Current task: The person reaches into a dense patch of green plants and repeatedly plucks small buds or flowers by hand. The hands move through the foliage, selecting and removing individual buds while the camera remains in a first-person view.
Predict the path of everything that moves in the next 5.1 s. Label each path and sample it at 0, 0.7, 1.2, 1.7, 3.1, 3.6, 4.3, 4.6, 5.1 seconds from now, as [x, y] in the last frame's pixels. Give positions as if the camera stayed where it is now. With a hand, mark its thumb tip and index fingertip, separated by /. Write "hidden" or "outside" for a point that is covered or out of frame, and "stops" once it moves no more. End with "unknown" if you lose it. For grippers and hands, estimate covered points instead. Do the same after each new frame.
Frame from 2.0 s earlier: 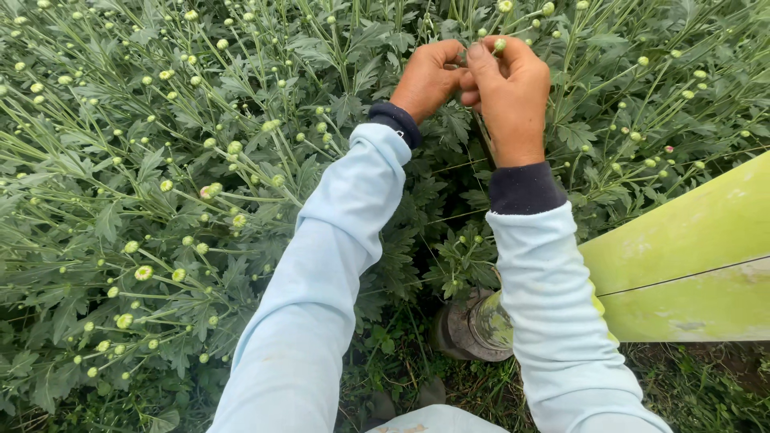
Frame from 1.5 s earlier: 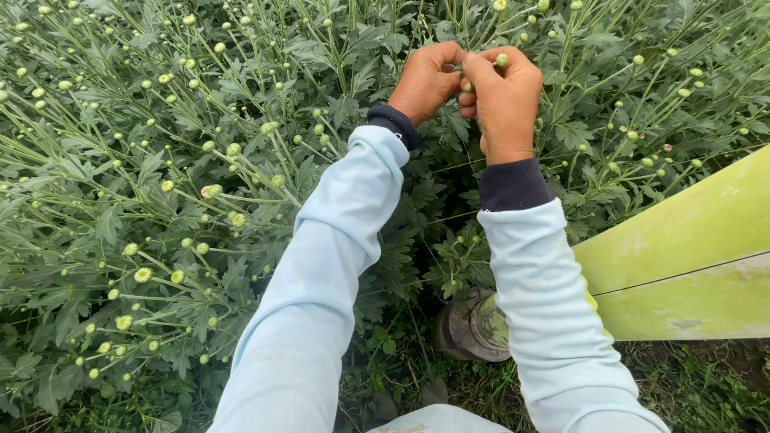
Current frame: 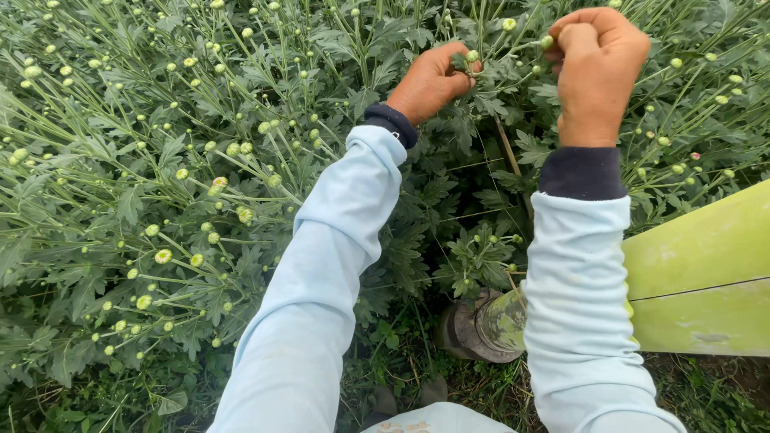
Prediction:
left hand: [469, 81]/[470, 78] [463, 93]/[468, 88] [461, 103]/[469, 98] [462, 106]/[469, 100] [483, 124]/[495, 117] [486, 118]/[498, 109] [419, 86]/[412, 62] [424, 73]/[417, 46] [428, 72]/[428, 74]
right hand: [568, 39]/[551, 36] [535, 51]/[530, 28] [496, 18]/[497, 31] [502, 55]/[496, 43] [492, 63]/[523, 60] [507, 35]/[517, 36] [449, 53]/[440, 35] [439, 48]/[425, 9] [448, 49]/[448, 49]

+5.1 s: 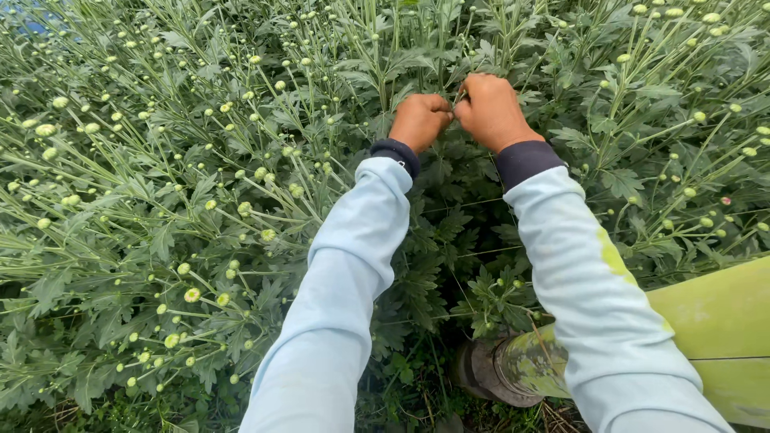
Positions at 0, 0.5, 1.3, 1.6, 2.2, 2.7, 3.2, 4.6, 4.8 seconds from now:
left hand: [447, 119]/[448, 120] [447, 130]/[444, 131] [447, 132]/[453, 129] [441, 135]/[442, 134] [444, 148]/[451, 142] [448, 113]/[448, 102] [446, 112]/[438, 118] [461, 136]/[454, 142] [465, 135]/[438, 143]
right hand: [467, 99]/[467, 99] [459, 125]/[461, 123] [450, 111]/[476, 127] [458, 134]/[456, 143] [469, 89]/[486, 72] [452, 120]/[452, 110] [482, 112]/[465, 90] [474, 122]/[484, 115] [478, 117]/[488, 117]

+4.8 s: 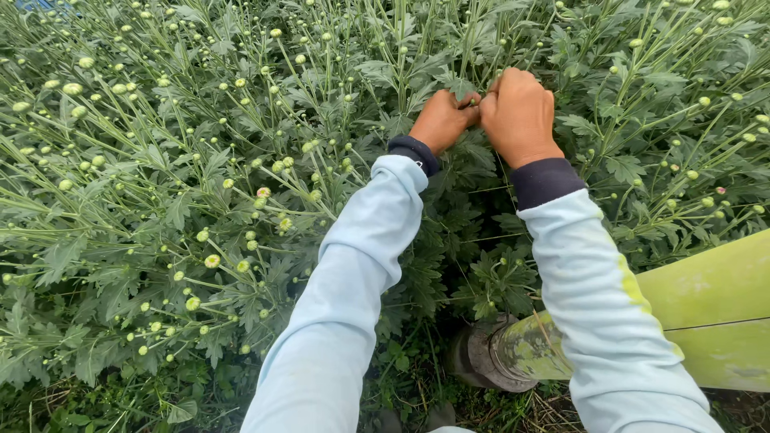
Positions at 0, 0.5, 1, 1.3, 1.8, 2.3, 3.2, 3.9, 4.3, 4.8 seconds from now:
left hand: [477, 115]/[450, 122] [489, 114]/[479, 122] [472, 95]/[478, 98] [502, 55]/[498, 70] [485, 77]/[489, 77] [473, 78]/[482, 59] [487, 130]/[484, 138] [371, 66]/[368, 48] [367, 77]/[363, 57] [376, 68]/[373, 94]
right hand: [491, 97]/[501, 97] [485, 77]/[493, 72] [520, 59]/[525, 63] [516, 65]/[521, 71] [517, 68]/[520, 74] [517, 69]/[520, 75] [553, 55]/[571, 43] [443, 88]/[439, 68] [417, 26]/[425, 5] [410, 63]/[411, 64]

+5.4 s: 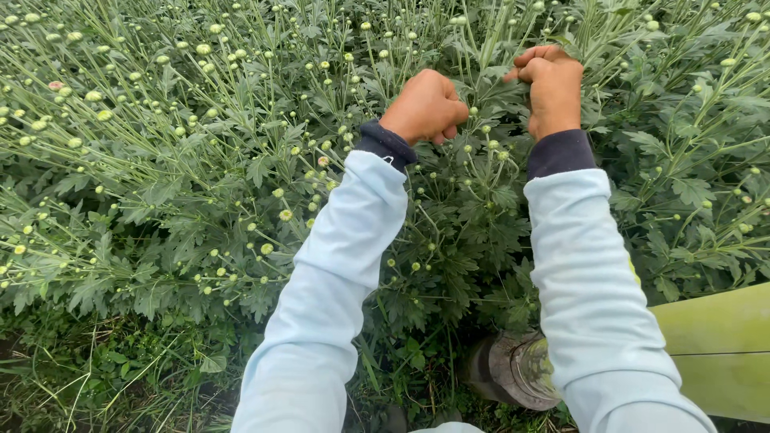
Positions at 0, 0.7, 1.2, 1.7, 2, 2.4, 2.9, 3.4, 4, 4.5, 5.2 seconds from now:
left hand: [462, 114]/[456, 121] [451, 116]/[444, 129] [433, 148]/[431, 154] [439, 127]/[431, 138] [441, 123]/[431, 137] [438, 123]/[433, 138] [414, 88]/[433, 79] [442, 92]/[436, 94] [438, 96]/[442, 96] [441, 68]/[448, 69] [483, 217]/[491, 203]
right hand: [522, 77]/[522, 64] [504, 100]/[523, 73] [467, 124]/[464, 106] [469, 132]/[471, 128] [445, 156]/[451, 151] [448, 161]/[447, 153] [456, 151]/[444, 152] [459, 164]/[467, 161] [493, 148]/[477, 144] [536, 206]/[533, 204] [509, 217]/[524, 219]

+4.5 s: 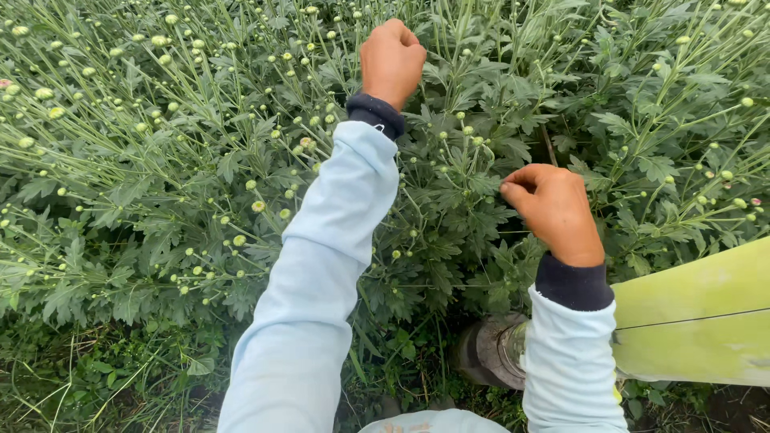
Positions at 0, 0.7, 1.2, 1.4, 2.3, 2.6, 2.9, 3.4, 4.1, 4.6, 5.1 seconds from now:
leafy chrysanthemum stem with buds: [464, 156] [464, 156] [464, 156] [464, 156] [490, 194] [491, 211] [490, 219] [481, 227] [495, 221] [516, 207] [522, 202]
left hand: [407, 54]/[414, 55] [435, 195]/[443, 180] [444, 309]/[453, 300] [476, 276]/[483, 254] [491, 236]/[500, 225] [494, 250]/[502, 239] [487, 250]/[472, 226] [483, 252]/[476, 224] [485, 260]/[495, 250] [497, 256]/[505, 240] [511, 262]/[517, 227]
right hand: [506, 188]/[504, 187] [482, 201]/[497, 202] [502, 205]/[504, 200] [509, 217]/[509, 213] [541, 200]/[535, 192] [507, 192]/[505, 188] [500, 201]/[505, 203] [496, 207]/[500, 210] [509, 176]/[508, 180] [549, 180]/[544, 163] [545, 202]/[541, 184]

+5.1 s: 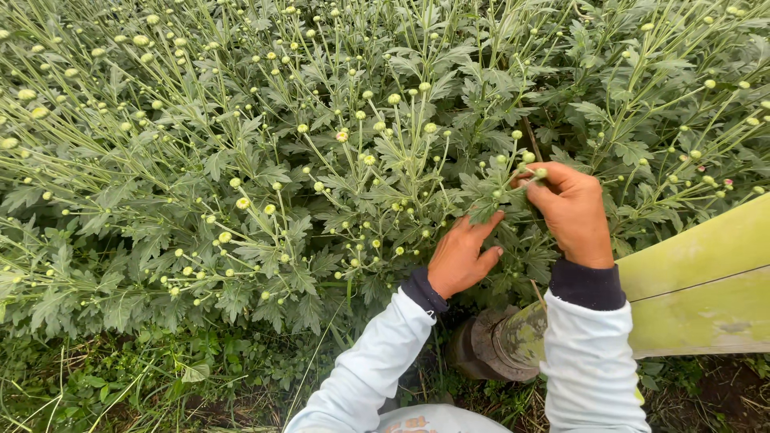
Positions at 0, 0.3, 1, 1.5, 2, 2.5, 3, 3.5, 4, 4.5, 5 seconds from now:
leafy chrysanthemum stem with buds: [503, 186] [525, 184] [542, 196] [535, 191] [531, 190] [531, 193] [530, 194] [529, 196] [512, 169] stops
left hand: [496, 248]/[501, 213] [487, 200]/[490, 191] [503, 193]/[495, 203] [487, 190]/[495, 199] [495, 186]/[518, 163] [499, 198]/[502, 191] [501, 197]/[492, 195] [499, 198]/[489, 202] [481, 305]/[474, 306] [400, 298]/[388, 268] [392, 291]/[373, 255]
right hand: [526, 187]/[521, 169] [546, 178]/[545, 177] [556, 189]/[551, 191] [553, 182]/[555, 176] [549, 185]/[547, 183] [551, 185]/[550, 186] [551, 187]/[552, 187] [552, 187]/[550, 188] [578, 186]/[606, 163] [436, 236]/[436, 227] [409, 225]/[400, 218]

